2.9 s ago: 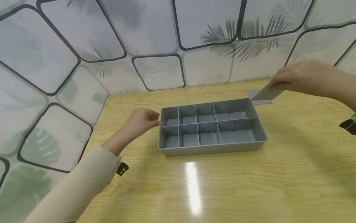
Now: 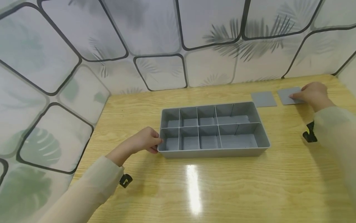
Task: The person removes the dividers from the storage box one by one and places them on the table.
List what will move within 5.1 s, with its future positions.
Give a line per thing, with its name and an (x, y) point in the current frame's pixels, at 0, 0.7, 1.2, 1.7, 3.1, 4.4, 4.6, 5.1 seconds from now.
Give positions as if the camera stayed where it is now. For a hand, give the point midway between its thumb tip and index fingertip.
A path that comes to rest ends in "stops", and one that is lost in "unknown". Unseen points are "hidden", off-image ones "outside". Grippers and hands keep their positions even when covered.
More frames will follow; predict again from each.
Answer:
gray square plastic divider: (216, 115) (216, 115) (216, 115) (216, 115) (216, 115) (216, 115) (216, 115) (215, 122)

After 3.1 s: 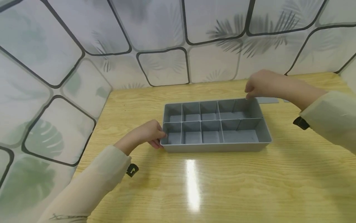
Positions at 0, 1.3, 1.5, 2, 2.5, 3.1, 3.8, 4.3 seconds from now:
gray square plastic divider: (219, 110) (219, 110) (219, 110) (219, 116) stops
left hand: (165, 140) (165, 139) (164, 139) (164, 139) (164, 140) (160, 133) (182, 125) (194, 121)
right hand: (249, 98) (222, 114) (221, 116) stops

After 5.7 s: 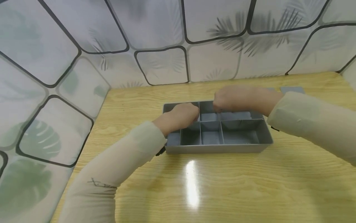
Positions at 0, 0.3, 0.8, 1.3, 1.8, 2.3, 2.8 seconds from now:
gray square plastic divider: hidden (219, 114) (220, 112) (221, 107) (234, 101) (247, 95) (262, 86)
left hand: (193, 121) (193, 121) (193, 122) (193, 122) (193, 122) (190, 119) (172, 120)

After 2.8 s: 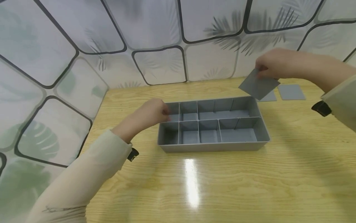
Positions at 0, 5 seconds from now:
gray square plastic divider: (259, 85) (321, 94)
left hand: (170, 120) (161, 136)

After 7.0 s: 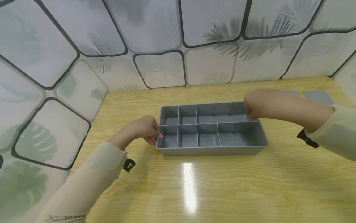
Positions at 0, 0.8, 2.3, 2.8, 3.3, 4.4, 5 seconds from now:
gray square plastic divider: (218, 135) (218, 135) (220, 142) (219, 140) (220, 136) (243, 114) (270, 108)
right hand: (254, 117) (226, 128) (224, 131) (225, 131) (227, 125) (250, 105) (272, 100)

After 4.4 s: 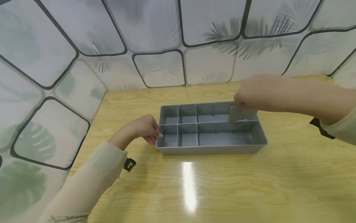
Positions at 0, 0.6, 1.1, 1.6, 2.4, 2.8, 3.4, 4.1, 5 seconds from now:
gray square plastic divider: (243, 113) (270, 107) (279, 109) (286, 111) (271, 116) (272, 117) stops
right hand: (249, 104) (271, 99) unknown

